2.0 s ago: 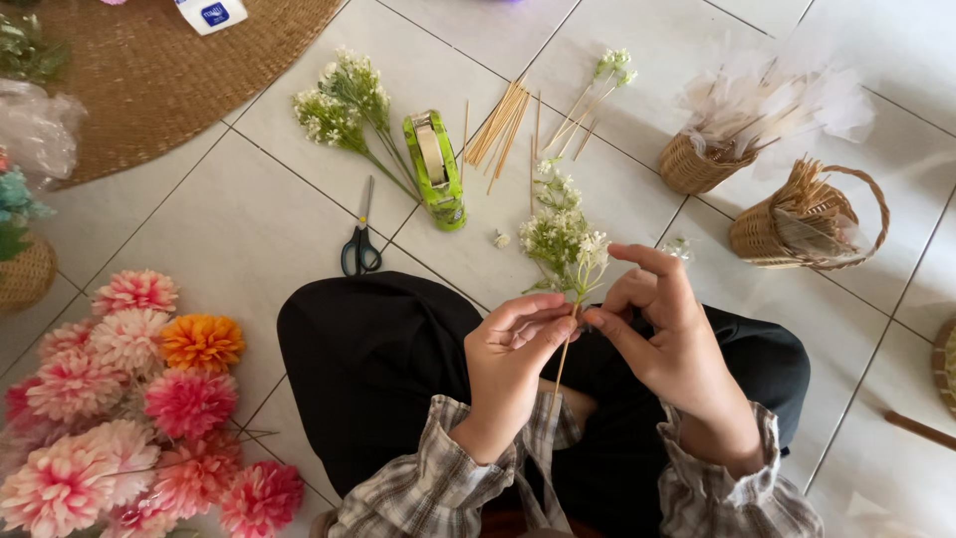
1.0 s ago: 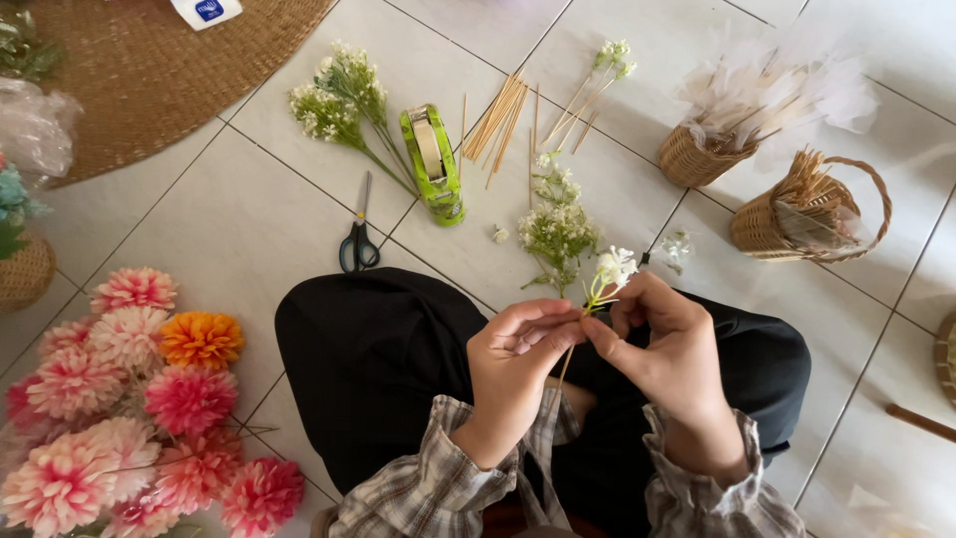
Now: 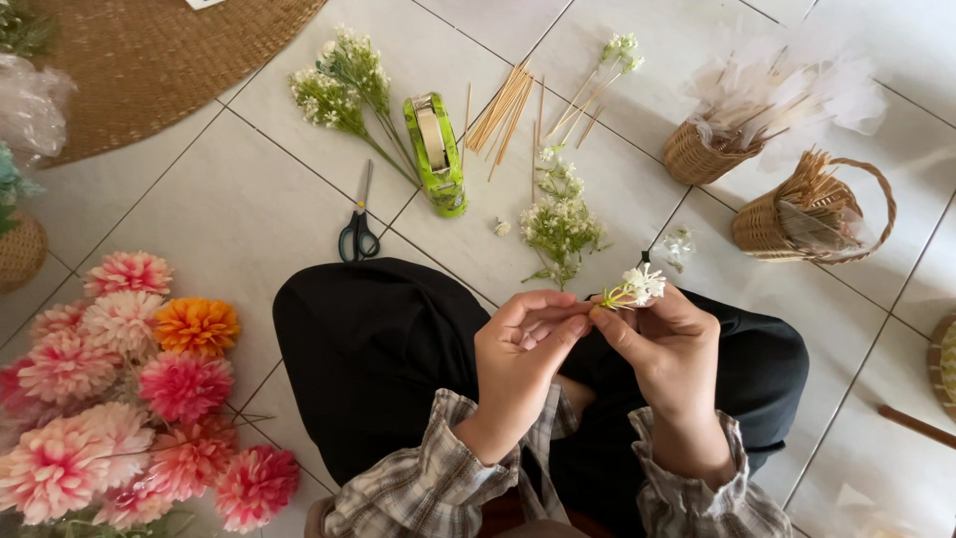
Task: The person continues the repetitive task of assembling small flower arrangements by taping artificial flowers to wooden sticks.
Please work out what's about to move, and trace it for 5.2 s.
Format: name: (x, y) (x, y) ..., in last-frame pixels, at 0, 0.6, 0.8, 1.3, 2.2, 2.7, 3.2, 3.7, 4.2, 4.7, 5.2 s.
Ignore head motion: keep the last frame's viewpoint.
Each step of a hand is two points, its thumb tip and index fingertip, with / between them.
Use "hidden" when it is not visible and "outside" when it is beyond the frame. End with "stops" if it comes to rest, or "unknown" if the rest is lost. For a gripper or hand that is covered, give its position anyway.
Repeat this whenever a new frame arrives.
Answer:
white flower sprig on a wooden stick: (596, 303) (596, 309) (600, 307) (601, 305) (610, 339) (606, 342) (605, 348) (606, 363) (609, 363) (611, 340) (600, 348)
left hand: (583, 323)/(573, 304) (585, 314)/(579, 306) (585, 322)/(588, 308) (589, 324)/(588, 316) (603, 360)/(607, 347) (603, 361)/(608, 351) (603, 371)/(605, 362) (601, 390)/(604, 370) (606, 377)/(598, 368) (625, 345)/(622, 322) (613, 315)/(608, 310)
right hand: (597, 317)/(606, 303) (584, 318)/(599, 314) (584, 317)/(598, 315) (582, 317)/(597, 311) (611, 352)/(614, 341) (606, 351)/(609, 340) (611, 357)/(607, 350) (604, 378)/(601, 370) (608, 373)/(606, 371) (592, 367)/(592, 351) (594, 357)/(597, 350)

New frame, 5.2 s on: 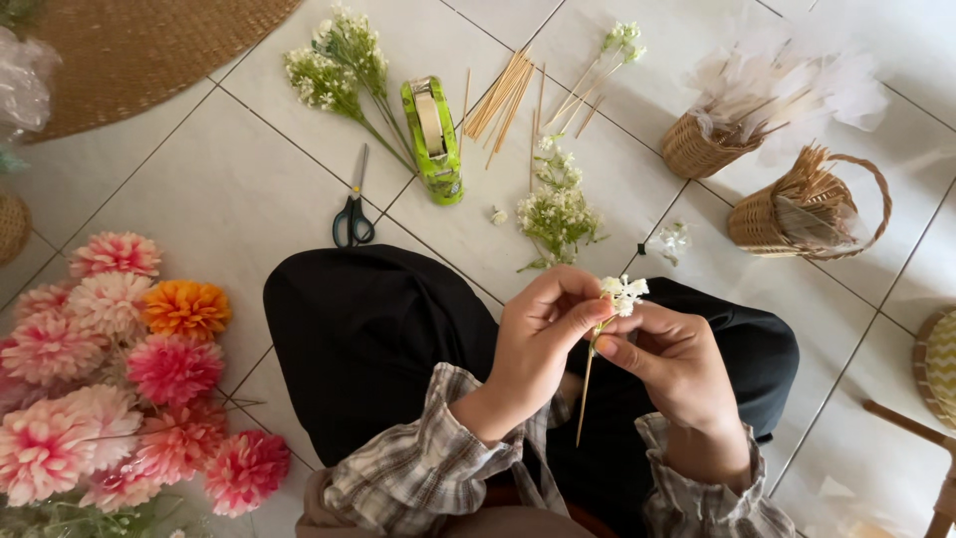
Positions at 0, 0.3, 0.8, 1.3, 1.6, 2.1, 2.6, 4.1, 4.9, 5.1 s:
white flower sprig on a wooden stick: (596, 335) (596, 333) (616, 307) (616, 308) (612, 308) (609, 305) (622, 317) (606, 309) (619, 306) (611, 306)
left hand: (611, 301)/(605, 297) (607, 298)/(601, 294) (594, 333)/(604, 317) (613, 341)/(600, 318) (606, 329)/(592, 302) (599, 324)/(597, 317) (608, 337)/(614, 321) (595, 314)/(600, 321) (606, 338)/(609, 323) (595, 328)/(605, 314)
right hand: (589, 345)/(592, 337) (595, 342)/(601, 337) (621, 314)/(623, 313) (624, 317)/(623, 312) (624, 315)/(625, 312) (618, 313)/(622, 306) (628, 328)/(634, 308) (596, 321)/(605, 310) (618, 318)/(625, 323) (618, 327)/(613, 311)

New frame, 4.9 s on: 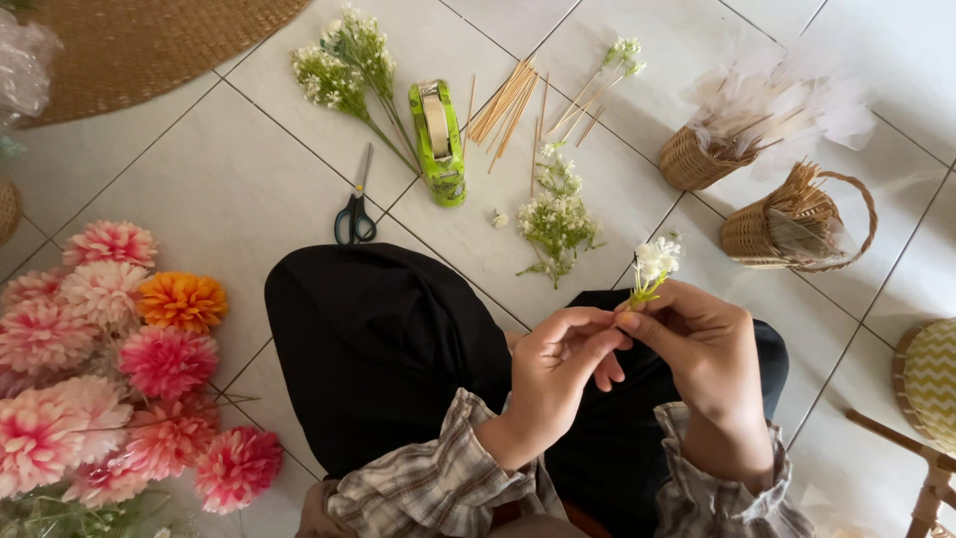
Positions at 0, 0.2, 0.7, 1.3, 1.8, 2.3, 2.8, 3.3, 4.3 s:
white flower sprig on a wooden stick: (627, 306) (619, 307) (621, 316) (628, 318) (629, 323) (641, 353) (634, 334) (639, 336) (650, 350)
left hand: (615, 336)/(618, 323) (604, 327)/(613, 314) (605, 329)/(610, 337) (614, 335)/(610, 318) (601, 342)/(615, 334) (613, 363)/(625, 365) (616, 352)/(622, 346) (610, 357)/(622, 355) (625, 368)/(638, 386)
right hand: (625, 318)/(632, 324) (625, 327)/(621, 311) (625, 331)/(622, 323) (621, 324)/(632, 327) (629, 335)/(631, 316) (633, 364)/(647, 365) (634, 352)/(632, 323) (631, 351)/(627, 341) (644, 370)/(637, 337)

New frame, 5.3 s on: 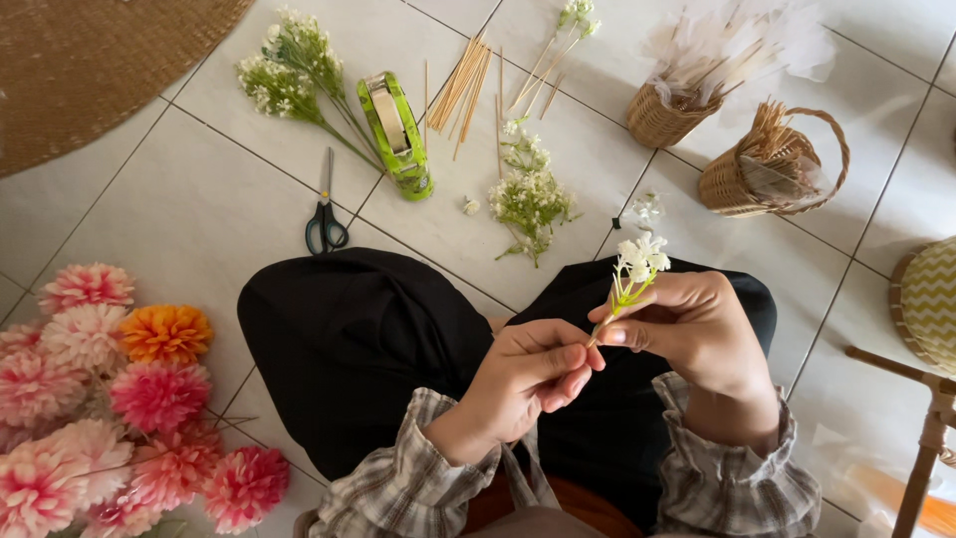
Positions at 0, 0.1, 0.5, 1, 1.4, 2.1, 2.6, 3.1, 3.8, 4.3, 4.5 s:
white flower sprig on a wooden stick: (606, 321) (607, 324) (621, 343) (641, 388) (632, 346) (601, 299) (525, 305) (526, 314) (524, 299) (523, 297) (499, 282)
left hand: (582, 348)/(598, 362) (585, 354)/(600, 367) (603, 382)/(609, 390) (618, 418)/(630, 425) (602, 367)/(625, 379) (563, 308)/(571, 306) (529, 308)/(537, 305) (536, 327)/(543, 332) (531, 301)/(533, 288) (521, 296)/(532, 296) (501, 282)/(513, 280)
right hand: (604, 340)/(598, 315) (607, 342)/(603, 321) (620, 357)/(612, 348) (649, 408)/(627, 400) (626, 373)/(620, 359) (585, 311)/(593, 311) (530, 343)/(526, 347) (530, 361)/(516, 358) (524, 345)/(508, 345) (519, 346)/(508, 339) (517, 343)/(502, 330)

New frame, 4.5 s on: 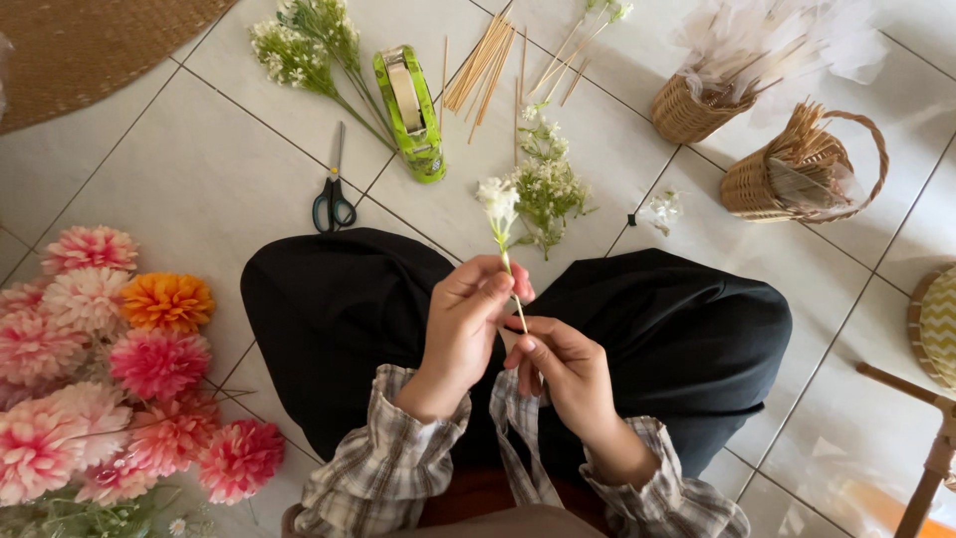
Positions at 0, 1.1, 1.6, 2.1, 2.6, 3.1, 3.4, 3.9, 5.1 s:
white flower sprig on a wooden stick: (509, 275) (486, 279) (498, 276) (501, 276) (495, 270) (493, 286) (478, 289) (502, 274) (498, 276)
left hand: (512, 275)/(525, 274) (488, 257)/(510, 271) (502, 277)/(514, 282) (514, 275)/(520, 295) (500, 272)/(516, 254) (487, 285)/(508, 283) (478, 285)/(486, 299) (507, 282)/(521, 281) (492, 282)/(509, 297)
right hand: (523, 339)/(509, 324) (515, 338)/(502, 334) (524, 352)/(507, 367) (521, 361)/(499, 385) (523, 357)/(502, 373) (520, 361)/(500, 367) (516, 364)/(496, 370) (525, 353)/(512, 364) (522, 356)/(509, 373)

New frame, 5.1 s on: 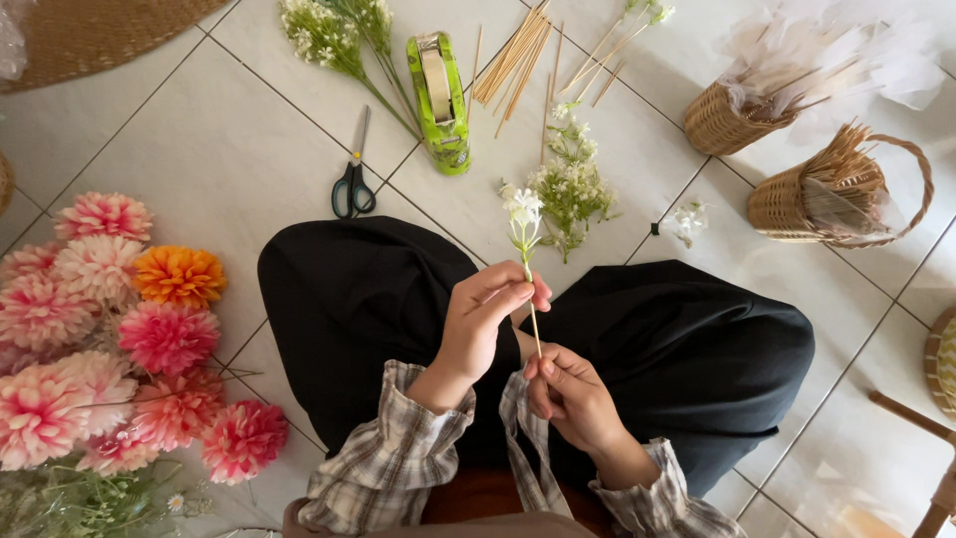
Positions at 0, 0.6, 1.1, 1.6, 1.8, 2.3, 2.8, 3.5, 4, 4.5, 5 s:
white flower sprig on a wooden stick: (529, 278) (521, 250) (528, 192) (558, 44) (594, 13) (600, 21) stops
small white flower sprig: (563, 112) (563, 112) (563, 112) (563, 112) (563, 112) (563, 112) (563, 112) (558, 103) (555, 97) (535, 54) (600, 122)
thin wooden stick: (545, 120) (545, 120) (545, 120) (545, 120) (545, 120) (545, 120) (545, 120) (545, 120) (555, 126) (568, 135) (584, 147)
left hand: (527, 285)/(543, 301) (528, 251)/(536, 255) (543, 183)/(549, 186) (596, 99)/(594, 90) (589, 71)/(585, 63) (594, 63)/(590, 57) (551, 131)/(539, 120) (514, 152)/(514, 152) (554, 117)/(550, 120) (530, 81)/(529, 79) (614, 160)/(604, 159)
right hand: (545, 360)/(529, 377) (547, 333)/(540, 356) (577, 287)/(563, 293) (606, 179)/(613, 174) (601, 176)/(604, 177) (614, 173)/(605, 174) (614, 173)/(609, 173) (605, 175)/(599, 176) (594, 181)/(590, 181) (600, 178)/(598, 176) (624, 218)/(619, 198)

